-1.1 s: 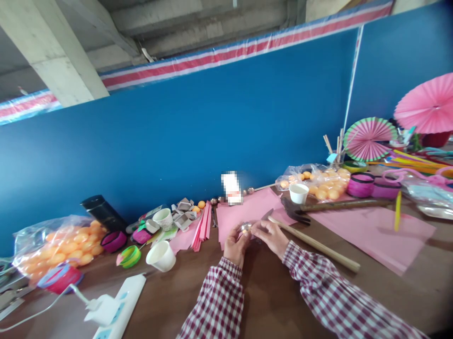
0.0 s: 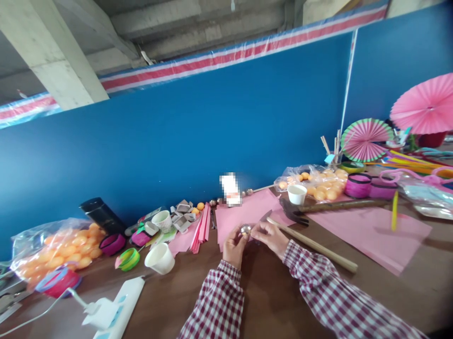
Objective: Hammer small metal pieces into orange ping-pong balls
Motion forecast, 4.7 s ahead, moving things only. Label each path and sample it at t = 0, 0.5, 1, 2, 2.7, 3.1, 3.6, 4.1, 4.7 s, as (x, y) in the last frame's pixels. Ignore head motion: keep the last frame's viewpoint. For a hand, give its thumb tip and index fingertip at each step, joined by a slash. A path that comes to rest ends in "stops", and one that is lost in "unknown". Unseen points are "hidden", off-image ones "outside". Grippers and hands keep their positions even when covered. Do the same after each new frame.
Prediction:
left hand: (248, 235)/(243, 223) (249, 236)/(244, 224) (248, 235)/(244, 224) (247, 233)/(243, 224) (243, 231)/(243, 226) stops
right hand: (251, 232)/(253, 236) (252, 233)/(248, 225) (251, 233)/(248, 225) (251, 231)/(248, 224) stops

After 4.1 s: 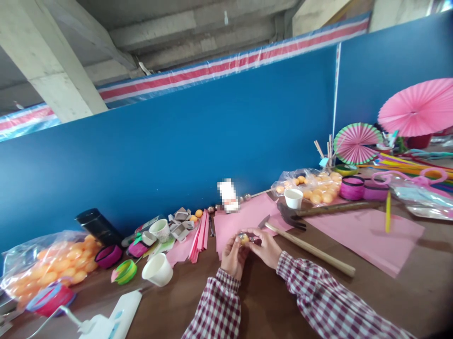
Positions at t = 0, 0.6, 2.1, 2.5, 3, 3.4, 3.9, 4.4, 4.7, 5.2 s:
right hand: (245, 242)/(241, 230) (246, 242)/(242, 230) (259, 241)/(260, 243) (257, 237)/(251, 235) (258, 236)/(252, 236) (258, 235)/(253, 235) (254, 240)/(254, 241) (249, 237)/(250, 239) (248, 239)/(249, 241) (249, 240)/(250, 243)

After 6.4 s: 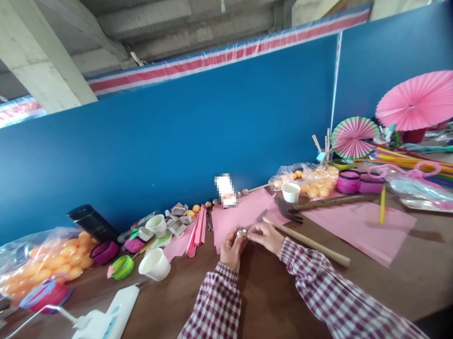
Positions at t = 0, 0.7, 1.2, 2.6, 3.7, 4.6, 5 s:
orange ping-pong ball with metal studs: (242, 233) (243, 233) (244, 235) (235, 233) (229, 228) stops
small hammer with light wooden handle: (304, 239) (304, 239) (304, 239) (301, 239) (283, 225) (279, 229) (277, 229)
left hand: (241, 233)/(239, 223) (243, 233)/(241, 226) (245, 234)/(242, 227) (231, 230)/(231, 224) (227, 227)/(227, 226) (229, 227)/(228, 221) (228, 227)/(227, 221)
right hand: (248, 235)/(249, 237) (248, 237)/(244, 229) (247, 237)/(244, 231) (281, 229)/(279, 226) (267, 221)/(260, 212) (265, 225)/(256, 212) (264, 226)/(254, 213)

